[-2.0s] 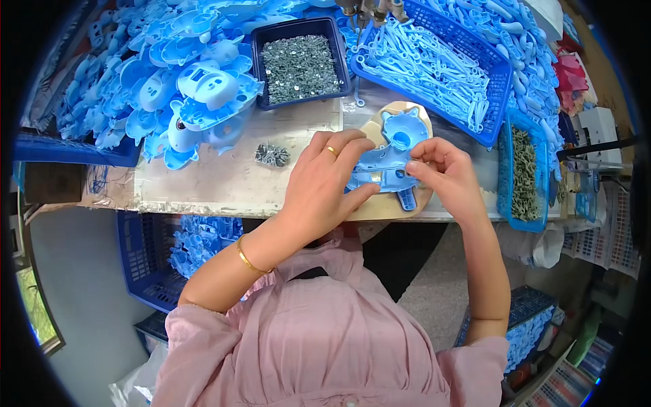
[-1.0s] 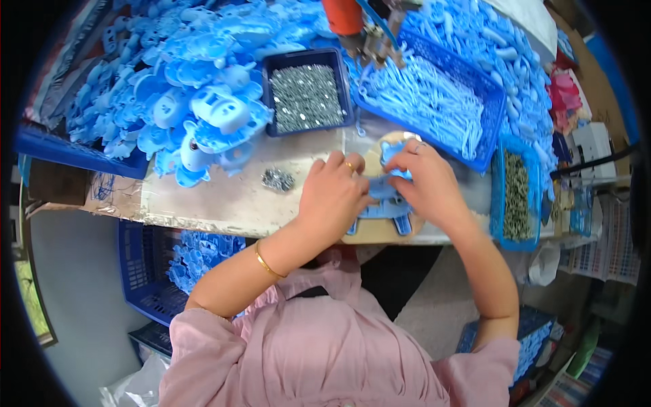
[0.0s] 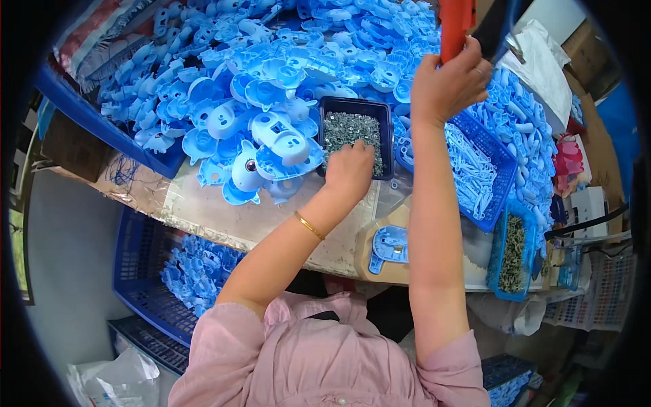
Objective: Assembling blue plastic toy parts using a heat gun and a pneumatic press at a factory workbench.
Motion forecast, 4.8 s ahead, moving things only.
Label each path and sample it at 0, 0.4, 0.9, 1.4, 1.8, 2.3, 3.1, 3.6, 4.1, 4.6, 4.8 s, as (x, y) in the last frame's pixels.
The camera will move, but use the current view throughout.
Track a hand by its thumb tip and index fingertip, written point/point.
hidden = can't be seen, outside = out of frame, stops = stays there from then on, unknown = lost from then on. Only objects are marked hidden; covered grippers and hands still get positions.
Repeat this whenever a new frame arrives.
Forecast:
orange electric screwdriver: (457, 25) (456, 66) (472, 95) (489, 138) (477, 160) (460, 177) (456, 184) (395, 96) stops
black pneumatic driver with hoses: (496, 25) (496, 25) (496, 25) (496, 25) (496, 25) (496, 25) (496, 25) (496, 25) (484, 105) (518, 191) (522, 194)
blue toy animal body shell: (393, 244) (393, 244) (393, 244) (393, 244) (411, 248) (401, 249) (399, 250) (412, 239) (439, 241) stops
left hand: (366, 163)/(364, 159) (362, 160)/(362, 155) (368, 154)/(368, 150) (402, 223)/(395, 215) (398, 241)/(394, 217) (387, 259)/(391, 218) (386, 258)/(388, 218) (385, 250)/(382, 236) (404, 260)/(411, 249) (408, 267)/(412, 252) (407, 265)/(409, 252)
right hand: (436, 50)/(465, 39) (414, 93)/(430, 83) (423, 139)/(421, 112) (417, 163)/(423, 144) (410, 187)/(420, 166) (401, 198)/(407, 181) (399, 199)/(409, 193) (424, 179)/(422, 150) (526, 70)/(516, 28) (530, 186)/(525, 145) (516, 202)/(504, 181)

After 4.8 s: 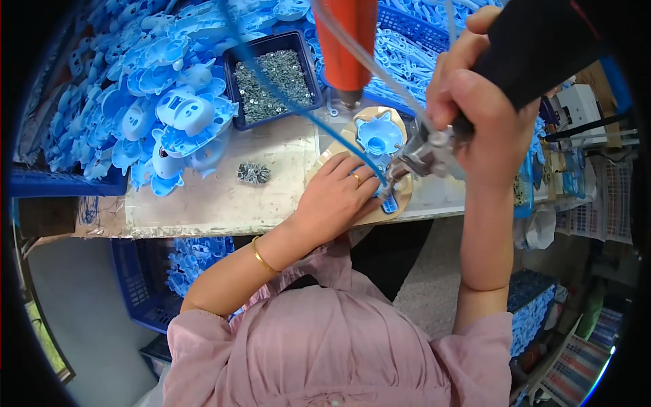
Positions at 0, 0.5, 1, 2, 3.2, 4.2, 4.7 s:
black pneumatic driver with hoses: (493, 86) outside outside stops
blue toy animal body shell: (378, 166) (388, 172) (175, 293) hidden hidden hidden hidden
blue toy leg piece: hidden hidden (484, 65) (447, 193) (324, 178) (332, 190) (320, 203)
blue toy leg piece: hidden hidden hidden hidden outside (383, 184) (380, 199)
left hand: (373, 201)/(369, 185) (359, 212)/(356, 199) (177, 304)/(167, 278) (403, 204)/(426, 170) (318, 207)/(321, 182) (329, 224)/(337, 200) (181, 140)/(180, 122)

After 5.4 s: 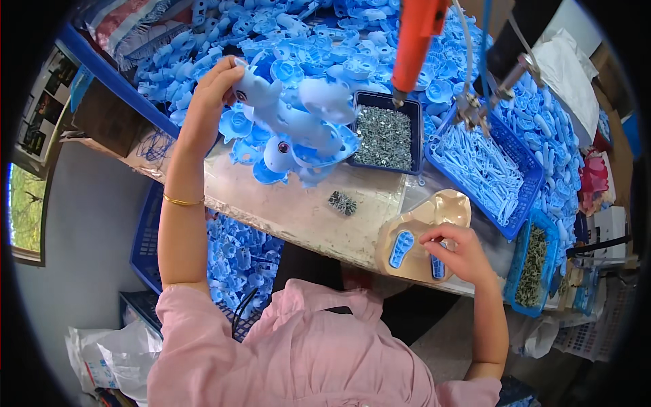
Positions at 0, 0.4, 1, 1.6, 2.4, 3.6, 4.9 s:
blue toy animal body shell: (280, 107) (262, 109) (442, 238) (427, 233) (430, 237) (431, 231) (431, 231)
thin blue plastic link rod: hidden hidden hidden hidden (490, 176) (464, 255) (462, 256)
left hand: (241, 72)/(245, 77) (204, 94)/(223, 92) (397, 258)/(404, 208) (392, 259)/(407, 215) (398, 257)/(414, 219) (438, 257)/(445, 252) (443, 256)/(443, 256)
right hand: (429, 247)/(424, 241) (411, 258)/(407, 245) (448, 269)/(439, 246) (428, 264)/(414, 244) (485, 181)/(487, 174) (527, 239)/(531, 231) (529, 251)/(533, 244)

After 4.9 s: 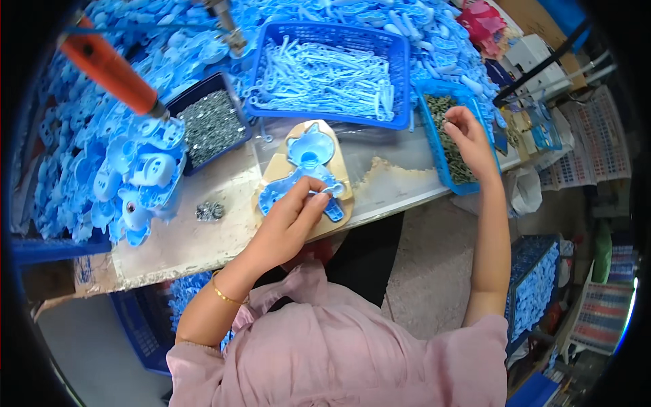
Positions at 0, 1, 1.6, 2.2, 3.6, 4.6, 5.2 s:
orange electric screwdriver: (110, 69) (110, 69) (110, 69) (110, 69) (220, 68) (250, 81) (266, 97)
blue toy animal body shell: (300, 178) (300, 178) (299, 188) (302, 187) (251, 201) (251, 201) (251, 213)
thin blue plastic link rod: (325, 191) (328, 215) (295, 193) stops
small metal spring: (446, 122) (340, 203) (326, 183) (320, 188) hidden hidden hidden
left hand: (323, 198)/(328, 196) (330, 221)/(327, 215) (291, 210)/(278, 175) (288, 203)/(280, 194) (227, 132)/(229, 128) (296, 203)/(278, 201) (300, 221)/(273, 177)
right hand: (442, 126)/(441, 117) (343, 199)/(340, 196) (327, 185)/(327, 173) (324, 186)/(321, 177) (191, 98)/(205, 66) (227, 164)/(210, 119) (237, 156)/(232, 131)

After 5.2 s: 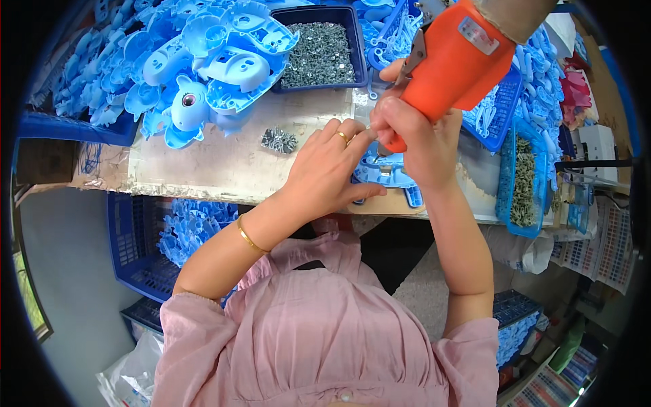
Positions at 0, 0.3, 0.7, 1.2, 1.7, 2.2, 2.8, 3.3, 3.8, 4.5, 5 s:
orange electric screwdriver: (453, 66) (444, 70) (438, 71) outside stops
black pneumatic driver with hoses: (425, 4) (425, 4) (425, 4) (425, 4) outside (536, 98) (519, 62) outside stops
blue toy animal body shell: (384, 170) (381, 171) (381, 170) (397, 156) (414, 158) (421, 159) (440, 159) (258, 265) hidden hidden hidden
blue toy leg piece: (413, 196) (413, 196) (413, 196) (413, 196) (413, 196) (413, 196) (413, 196) (230, 298) hidden hidden hidden
blue toy leg piece: hidden hidden hidden hidden hidden hidden hidden hidden (508, 73) (380, 178) (362, 169)
left hand: (378, 192)/(375, 136) (376, 189)/(371, 139) (372, 186)/(369, 137) (369, 177)/(352, 120) (373, 187)/(372, 136) (395, 192)/(401, 151) (394, 196)/(399, 177) (212, 293)/(215, 272) (309, 232)/(321, 175) (360, 190)/(377, 172) (354, 205)/(368, 183)
right hand: (385, 100)/(385, 71) (380, 101)/(378, 81) (374, 101)/(377, 91) (400, 10)/outside unknown

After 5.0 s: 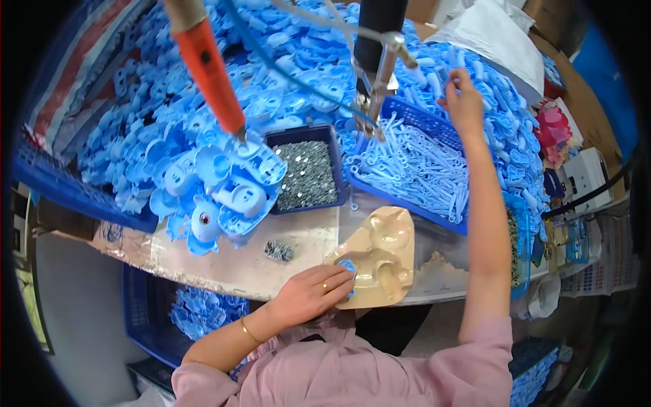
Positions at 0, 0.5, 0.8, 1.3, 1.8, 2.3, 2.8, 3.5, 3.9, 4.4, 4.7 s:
blue toy animal body shell: (244, 163) (244, 163) (246, 157) (241, 252) (380, 248) (376, 254) (375, 258) (378, 251) stops
blue toy leg piece: (346, 273) (349, 276) (341, 288) (341, 288) (341, 288) (341, 288) hidden hidden hidden hidden hidden
blue toy leg piece: (454, 81) (397, 281) (392, 282) (391, 288) stops
thin blue plastic link rod: hidden hidden hidden hidden hidden hidden hidden (371, 255) (381, 263) (400, 275) (385, 270)
small metal spring: hidden hidden hidden hidden hidden hidden hidden hidden (491, 251) (454, 259) (426, 259)
left hand: (343, 299)/(353, 282) (340, 296)/(348, 283) (242, 190)/(243, 178) (209, 237)/(206, 232) (344, 296)/(341, 245) (347, 293)/(347, 243) (348, 292)/(352, 247) (378, 254)/(385, 251) (384, 270)/(389, 273) (396, 281)/(402, 278) (383, 274)/(389, 272)
right hand: (450, 85)/(448, 82) (397, 273)/(394, 264) (382, 271)/(384, 260) (344, 299)/(335, 283) (393, 283)/(385, 272) (384, 289)/(363, 275) (437, 199)/(439, 193) (442, 256)/(439, 251) (494, 250)/(498, 250) (458, 261)/(455, 249) (424, 262)/(422, 257)

